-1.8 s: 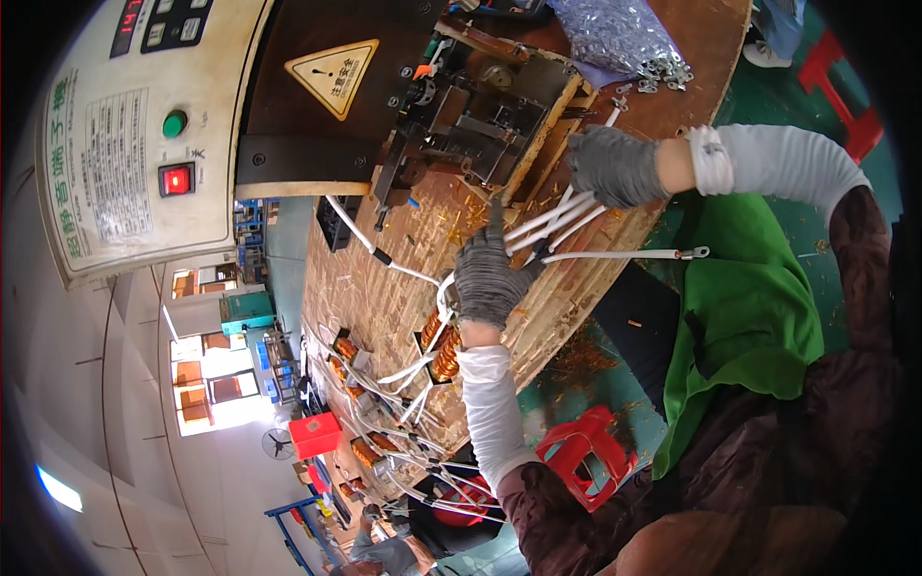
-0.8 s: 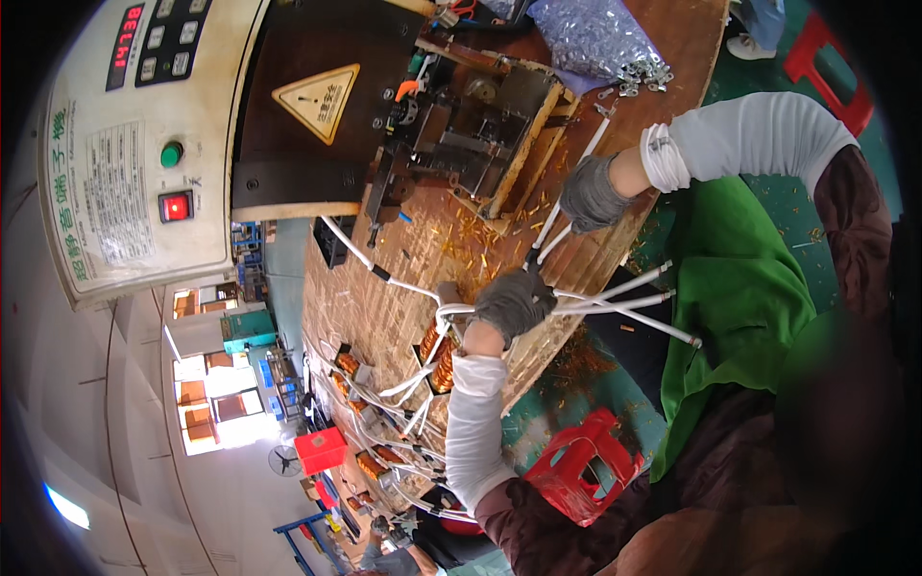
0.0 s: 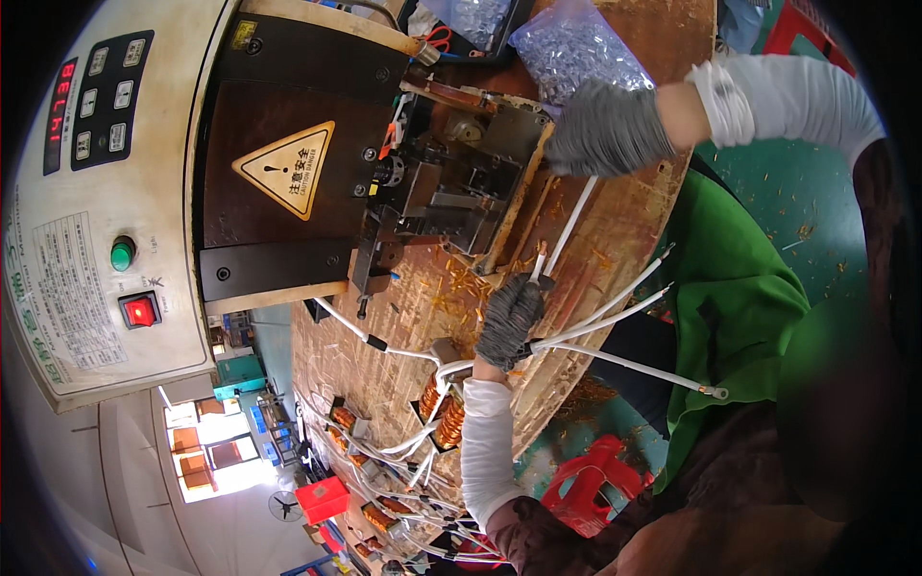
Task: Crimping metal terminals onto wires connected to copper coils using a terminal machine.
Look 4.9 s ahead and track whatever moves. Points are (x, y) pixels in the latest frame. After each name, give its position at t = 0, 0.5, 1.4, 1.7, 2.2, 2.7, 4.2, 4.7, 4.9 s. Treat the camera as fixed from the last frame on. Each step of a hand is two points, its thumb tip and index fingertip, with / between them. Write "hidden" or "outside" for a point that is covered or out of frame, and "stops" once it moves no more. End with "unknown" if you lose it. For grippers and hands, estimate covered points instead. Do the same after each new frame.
copper coil assembly with white wires: (447, 408) (452, 404) (448, 409) (455, 403) (454, 410) (453, 409) (441, 409) (434, 407) (428, 404)
silver ring terminal: hidden hidden hidden (552, 151) (564, 245) (564, 251) (559, 254) (517, 226) (505, 222)
left hand: (535, 287)/(546, 289) (532, 291)/(543, 293) (527, 289)/(534, 288) (535, 285)/(539, 281) (558, 268)/(565, 261) (557, 267)/(564, 259) (539, 305)/(538, 296) (501, 292)/(510, 298) (490, 293)/(500, 298)
right hand: (574, 181)/(579, 171) (550, 257)/(546, 248) (578, 134)/(547, 116) (561, 159)/(547, 148) (572, 237)/(566, 237) (567, 242)/(562, 243) (574, 246)/(563, 240) (521, 221)/(515, 222) (507, 217)/(500, 209)

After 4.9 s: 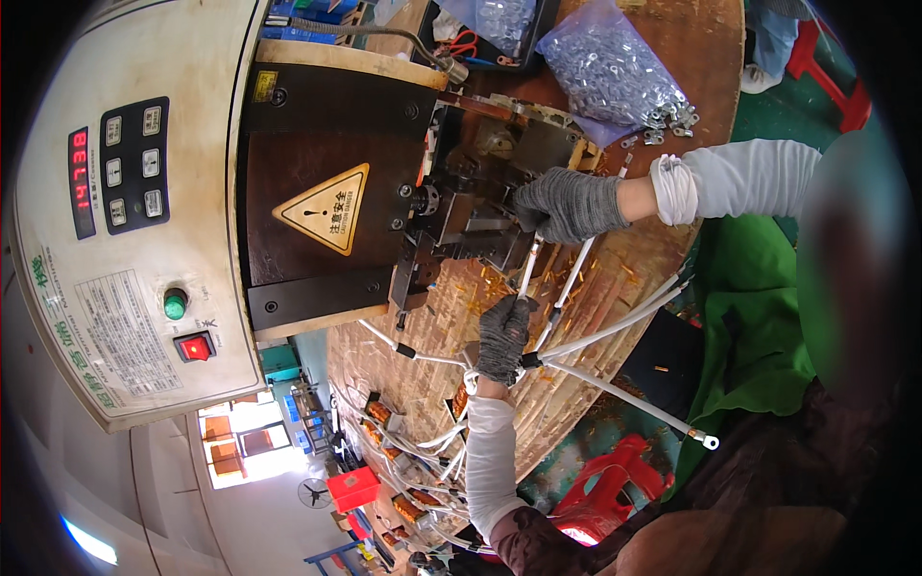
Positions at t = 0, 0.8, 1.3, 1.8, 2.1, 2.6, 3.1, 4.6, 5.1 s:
copper coil assembly with white wires: (461, 408) (497, 366) (500, 354) (501, 352) (502, 353) (500, 354) (501, 354) (488, 408) (478, 423)
silver ring terminal: (539, 238) (511, 231) hidden hidden hidden hidden hidden hidden hidden
left hand: (523, 303)/(532, 307) (498, 283)/(508, 289) (491, 282)/(499, 290) (491, 284)/(501, 292) (491, 284)/(499, 292) (490, 283)/(494, 301) (489, 283)/(498, 293) (425, 375)/(429, 372) (524, 369)/(512, 352)
right hand: (541, 232)/(534, 225) (518, 216)/(512, 202) (511, 209)/(504, 204) (510, 218)/(511, 207) (513, 217)/(512, 205) (513, 211)/(508, 212) (511, 218)/(508, 220) (606, 225)/(597, 216) (613, 221)/(611, 213)

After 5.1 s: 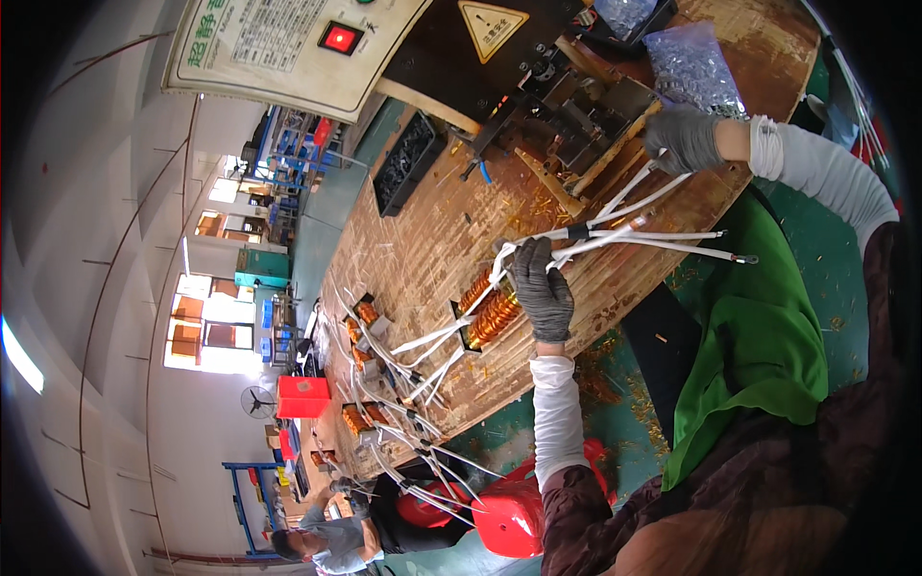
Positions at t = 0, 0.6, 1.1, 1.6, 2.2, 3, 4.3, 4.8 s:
copper coil assembly with white wires: (491, 307) (480, 305) (493, 304) (491, 340) (470, 555) (608, 431) (494, 326) (475, 334)
left hand: (552, 269)/(551, 242) (494, 342)/(501, 328) (477, 308)/(495, 290) (478, 362)/(481, 344) (503, 488)/(481, 463) (625, 476)/(616, 432) (486, 355)/(485, 318) (468, 363)/(442, 353)
right hand: (667, 165)/(666, 161) (558, 268)/(564, 232) (600, 269)/(597, 252) (618, 333)/(603, 321) (658, 482)/(614, 483) (633, 457)/(621, 383) (521, 408)/(516, 392) (512, 337)/(493, 310)

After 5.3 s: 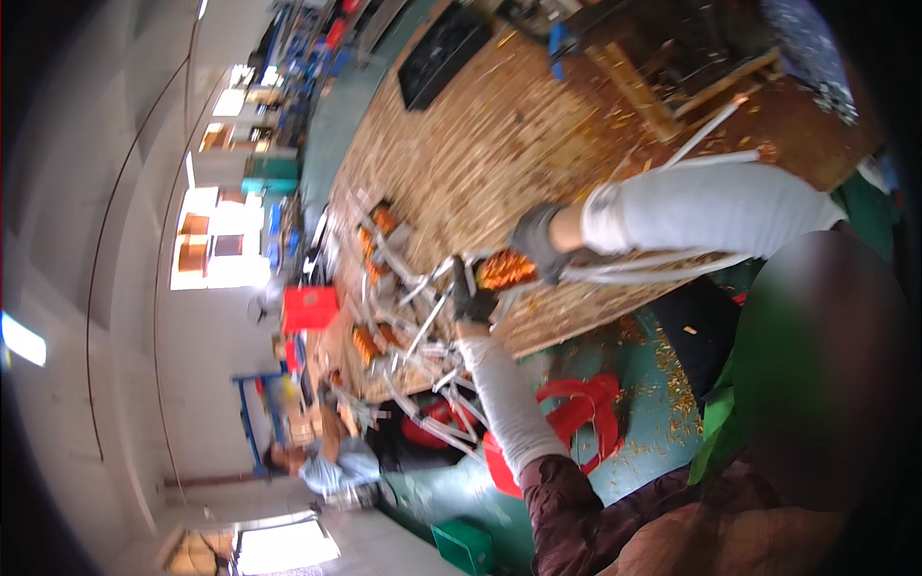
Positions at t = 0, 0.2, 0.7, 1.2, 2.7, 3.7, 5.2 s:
copper coil assembly with white wires: (511, 268) (500, 286) (492, 263) (481, 239) (551, 209) stops
left hand: (473, 277)/(480, 269) (499, 248)/(508, 240) (453, 219)/(464, 212) (447, 218)/(455, 218) (723, 161)/(724, 150) (712, 152)/(715, 141) (716, 161)/(712, 151)
right hand: (556, 284)/(540, 254) (547, 291)/(538, 274) (540, 273)/(520, 246) (525, 254)/(511, 233) (751, 173)/(739, 151) (764, 117)/(779, 145) (815, 125)/(815, 108)

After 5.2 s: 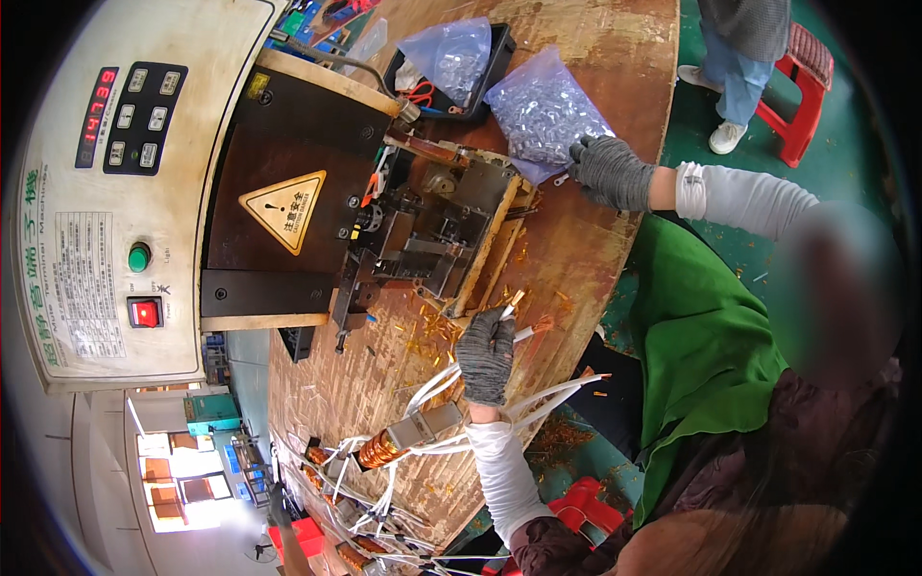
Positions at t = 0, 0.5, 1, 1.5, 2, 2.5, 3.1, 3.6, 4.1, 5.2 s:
silver ring terminal: hidden hidden (533, 271) (525, 286) (524, 293) (519, 296) (521, 300) (522, 298) (512, 287) (481, 257)
left hand: (507, 322)/(501, 313) (512, 309)/(512, 295) (501, 311)/(505, 297) (505, 310)/(506, 299) (504, 312)/(504, 299) (510, 310)/(507, 300) (516, 315)/(514, 299) (510, 325)/(508, 300) (487, 327)/(487, 316) (465, 310)/(461, 297)
right hand: (592, 191)/(585, 173) (582, 191)/(564, 180) (545, 266)/(540, 271) (541, 282)/(534, 283) (539, 292)/(535, 288) (536, 295)/(533, 291) (540, 287)/(536, 282) (535, 297)/(527, 288) (521, 283)/(512, 279) (473, 257)/(467, 253)

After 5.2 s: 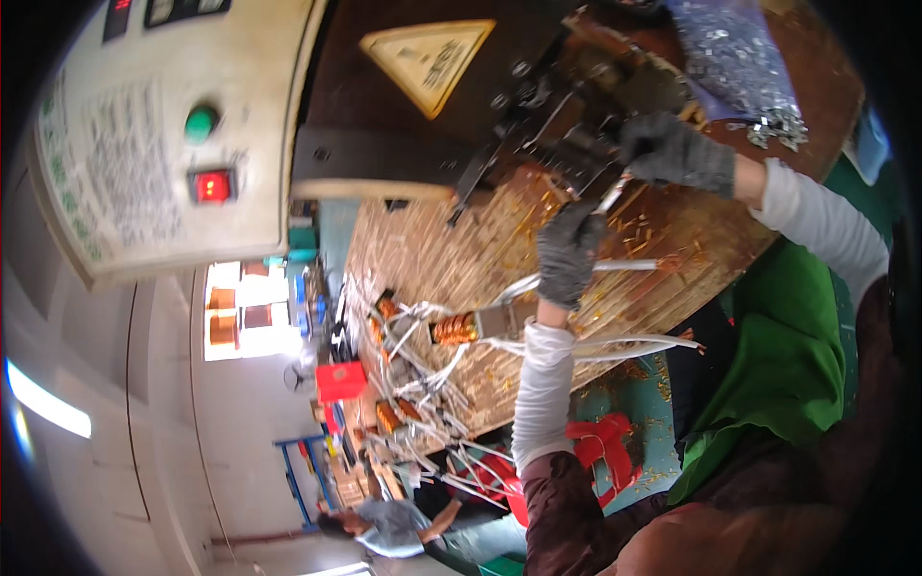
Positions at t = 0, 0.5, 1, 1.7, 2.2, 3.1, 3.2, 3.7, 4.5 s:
copper coil assembly with white wires: (467, 327) (474, 335) (475, 331) (477, 318) (506, 305) (469, 321) stops
silver ring terminal: (625, 177) (633, 186) (637, 186) (627, 169) (625, 173) (590, 161) (582, 161) hidden hidden
left hand: (589, 224)/(589, 208) (472, 357)/(455, 314) (489, 335)/(481, 315) (484, 324)/(477, 301) (493, 290)/(489, 262) (550, 210)/(550, 196) (546, 210)/(546, 197) (539, 207)/(535, 198) (538, 211)/(535, 198)
right hand: (617, 174)/(611, 167) (638, 186)/(637, 181) (641, 182)/(639, 176) (634, 164)/(629, 159) (627, 171)/(620, 166) (595, 155)/(590, 150) (592, 152)/(587, 147) stops

